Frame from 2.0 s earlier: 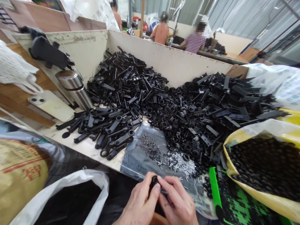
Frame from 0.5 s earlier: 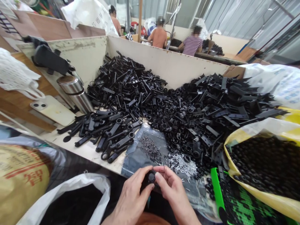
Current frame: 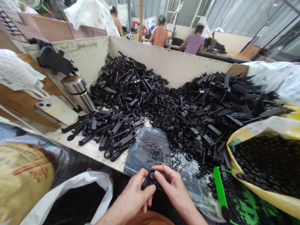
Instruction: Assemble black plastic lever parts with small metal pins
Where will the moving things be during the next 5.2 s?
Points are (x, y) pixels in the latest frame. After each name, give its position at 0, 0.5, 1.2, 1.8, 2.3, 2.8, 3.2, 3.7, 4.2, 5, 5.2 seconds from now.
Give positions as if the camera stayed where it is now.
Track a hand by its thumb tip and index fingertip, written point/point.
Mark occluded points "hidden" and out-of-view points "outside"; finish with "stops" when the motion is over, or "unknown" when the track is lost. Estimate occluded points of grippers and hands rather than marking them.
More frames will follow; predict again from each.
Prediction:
black plastic lever with ring end: (149, 180) (148, 185) (144, 166) (146, 156) (144, 159) (142, 165) (144, 170) (147, 167) (151, 169) (154, 173) (154, 175)
small metal pin: hidden hidden hidden (163, 158) (163, 157) (161, 161) (156, 168) (158, 169) (162, 168) (160, 171) (159, 171)
left hand: (154, 187)/(152, 182) (156, 190)/(154, 184) (151, 168)/(148, 169) (145, 155)/(145, 160) (146, 156)/(144, 165) (153, 163)/(151, 168) (156, 168)/(153, 173) (159, 166)/(156, 173) (164, 166)/(159, 174) (162, 183)/(160, 178) (158, 185)/(158, 176)
right hand: (155, 171)/(151, 170) (154, 183)/(151, 176) (171, 162)/(168, 164) (165, 159)/(164, 165) (165, 158)/(164, 163) (161, 159)/(161, 164) (158, 167)/(156, 169) (160, 168)/(158, 170) (165, 172)/(162, 171) (163, 173)/(160, 172) (163, 173)/(159, 172)

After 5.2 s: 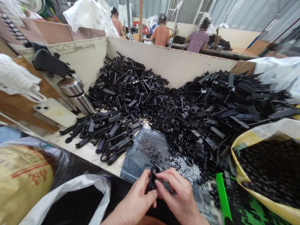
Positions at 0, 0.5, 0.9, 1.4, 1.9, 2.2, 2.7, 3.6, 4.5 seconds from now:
left hand: (155, 192)/(156, 181) (154, 185)/(156, 181) (152, 180)/(154, 186) (151, 180)/(153, 179) (152, 180)/(153, 177) (152, 179)/(151, 178) (148, 180)/(149, 173) (154, 176)/(152, 171) (153, 175)/(154, 175)
right hand: (160, 180)/(156, 178) (160, 183)/(153, 181) (159, 184)/(151, 181) (162, 187)/(154, 186) (162, 188)/(152, 182) (165, 192)/(153, 180) (164, 207)/(159, 194) (162, 185)/(153, 181) (163, 189)/(153, 179)

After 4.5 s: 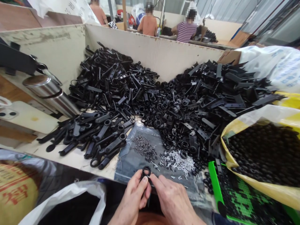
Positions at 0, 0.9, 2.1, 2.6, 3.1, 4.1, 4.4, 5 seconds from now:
black plastic lever with ring end: (145, 176) hidden (145, 168) (146, 168) (149, 168) (155, 175) (154, 179) (160, 176)
flat black plastic lever cover: hidden (192, 142) (178, 155) (152, 175) (153, 174) (154, 177) (153, 182) (158, 178)
right hand: (160, 185)/(149, 177) (189, 148)/(190, 150) (174, 150)/(174, 149) (159, 185)/(153, 173) (157, 185)/(154, 171) (156, 176)/(157, 174) (153, 178)/(156, 183) (163, 175)/(162, 177)

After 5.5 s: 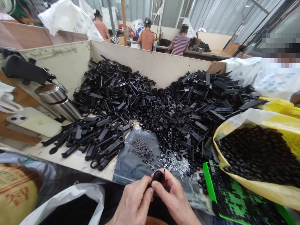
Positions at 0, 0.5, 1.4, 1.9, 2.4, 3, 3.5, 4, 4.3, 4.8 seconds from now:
black plastic lever with ring end: (155, 179) (137, 164) (106, 137) (115, 148) stops
black plastic lever with ring end: hidden hidden hidden hidden (147, 137) (138, 157) (149, 173) (150, 187) (152, 194) (155, 204)
flat black plastic lever cover: (153, 181) (139, 169) (104, 138) (114, 149) stops
small black plastic ring insert: hidden hidden hidden hidden hidden hidden (154, 170) (154, 184) (156, 191) (157, 185)
left hand: (150, 189)/(154, 194) (140, 163)/(138, 165) (99, 140)/(98, 129) (109, 148)/(112, 139) (132, 149)/(138, 137) (144, 145)/(145, 145) (154, 177)/(155, 167) (153, 195)/(159, 183) (156, 202)/(161, 191) (161, 207)/(164, 203)
right hand: (153, 181)/(154, 183) (161, 164)/(153, 161) (107, 131)/(111, 131) (139, 115)/(140, 116) (152, 137)/(154, 143) (156, 128)/(154, 127) (158, 170)/(154, 165) (157, 183)/(153, 182) (159, 192)/(156, 192) (164, 203)/(157, 195)

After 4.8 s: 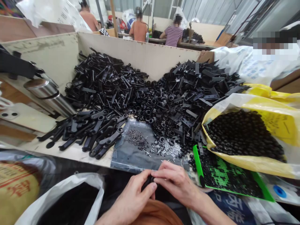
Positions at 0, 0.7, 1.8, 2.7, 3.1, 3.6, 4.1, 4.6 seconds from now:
black plastic lever with ring end: (149, 181) (148, 165) (145, 171) (145, 175) (144, 175) (136, 150) (132, 151) (126, 149)
small black plastic ring insert: (151, 166) (152, 159) (150, 162) (148, 172) (147, 173) (138, 147) (134, 149) (128, 145)
small metal pin: hidden hidden hidden hidden hidden (153, 149) (144, 148) (137, 149)
left hand: (155, 183)/(158, 181) (151, 173)/(152, 162) (153, 167)/(151, 166) (150, 177)/(146, 173) (148, 177)/(144, 172) (134, 151)/(134, 152) (132, 152)/(133, 155) (130, 147)/(131, 151)
right hand: (156, 179)/(150, 174) (156, 161)/(150, 156) (152, 164)/(146, 158) (148, 169)/(146, 170) (147, 167)/(146, 171) (156, 148)/(154, 152) (147, 148)/(144, 151) (140, 150)/(139, 153)

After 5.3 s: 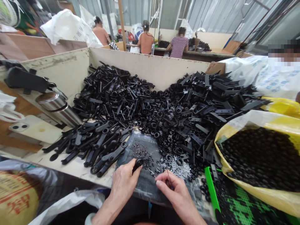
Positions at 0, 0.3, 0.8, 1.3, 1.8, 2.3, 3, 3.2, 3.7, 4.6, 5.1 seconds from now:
black plastic lever with ring end: (137, 165) (137, 175) (138, 178) (141, 178) (145, 181) (147, 185) (148, 182) (148, 181) (146, 180) (146, 179) hidden
small black plastic ring insert: (140, 162) (139, 170) (141, 173) (143, 172) (147, 172) (148, 175) (151, 176) (150, 176) (148, 175) (147, 175) hidden
small metal pin: (156, 179) (153, 179) (149, 181) (152, 182) (155, 179) (150, 182) (150, 184) (150, 183) hidden hidden hidden
left hand: (138, 165)/(138, 168) (147, 173)/(145, 179) (150, 177)/(147, 184) (153, 178)/(152, 184) (155, 178)/(151, 183) (154, 195)/(151, 179) (150, 186)/(150, 181) (151, 184)/(151, 191) (150, 178)/(153, 180) (152, 180)/(150, 184) unknown
right hand: (157, 179)/(156, 185) (155, 179)/(154, 185) (154, 181)/(150, 186) (154, 180)/(153, 185) (158, 181)/(155, 180) (154, 184)/(151, 182) (154, 186)/(150, 188) (155, 186)/(149, 184) (163, 190)/(153, 185) (161, 191)/(152, 190) (166, 190)/(161, 189)

